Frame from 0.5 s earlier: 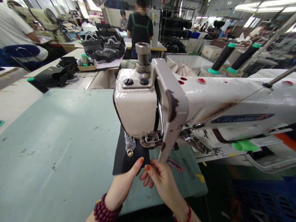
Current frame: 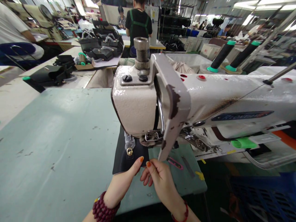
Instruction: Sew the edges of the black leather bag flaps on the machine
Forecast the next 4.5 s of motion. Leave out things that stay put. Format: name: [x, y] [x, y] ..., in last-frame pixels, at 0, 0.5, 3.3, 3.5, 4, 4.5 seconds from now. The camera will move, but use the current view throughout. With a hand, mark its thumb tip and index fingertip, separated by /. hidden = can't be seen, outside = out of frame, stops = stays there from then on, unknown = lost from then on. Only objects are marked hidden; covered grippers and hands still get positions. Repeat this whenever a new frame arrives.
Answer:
black leather bag flap with wrapped handle: [130, 152] [130, 153] [121, 151] [122, 151] [117, 153] [116, 158]
right hand: [147, 160]/[145, 174] [147, 159]/[144, 172] [155, 151]/[154, 162] [151, 150]/[150, 162] [143, 145]/[143, 157] [145, 145]/[145, 154]

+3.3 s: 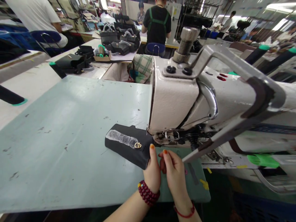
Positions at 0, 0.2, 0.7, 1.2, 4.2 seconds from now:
black leather bag flap with wrapped handle: [129, 144] [131, 144] [126, 145] [125, 150] [126, 140]
right hand: [163, 150]/[160, 161] [159, 149]/[156, 160] [152, 143]/[150, 155] [154, 143]/[151, 152] [156, 146]/[149, 157]

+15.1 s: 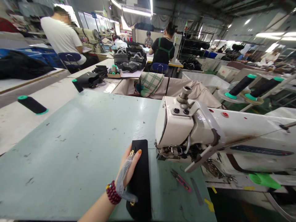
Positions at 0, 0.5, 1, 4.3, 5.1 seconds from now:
black leather bag flap with wrapped handle: [139, 179] [125, 200] [136, 205] [123, 198] [124, 198]
left hand: [140, 149]/[139, 139] [130, 172]/[123, 155] [133, 187]/[124, 161] [103, 198]/[110, 177] [102, 201]/[110, 180]

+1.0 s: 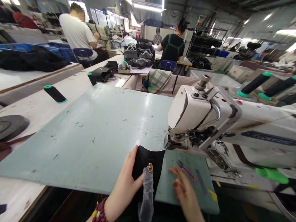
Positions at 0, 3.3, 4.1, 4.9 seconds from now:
black leather bag flap with wrapped handle: [148, 182] [138, 174] stops
left hand: [146, 168]/[137, 146] [123, 171]/[127, 157] [122, 172]/[127, 159] [120, 173]/[124, 160]
right hand: [171, 177]/[170, 168] [154, 167]/[152, 163] [150, 171]/[151, 167] [149, 171]/[149, 168]

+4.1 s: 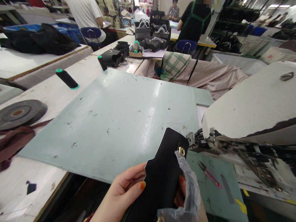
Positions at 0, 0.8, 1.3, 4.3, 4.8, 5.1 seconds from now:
black leather bag flap with wrapped handle: [162, 181] [160, 182] [155, 179] hidden hidden [177, 132]
left hand: [145, 180]/[148, 162] [143, 181]/[145, 163] [139, 172]/[143, 159] unknown
right hand: [174, 178]/[172, 170] [173, 177]/[171, 171] [172, 173]/[167, 168] outside unknown

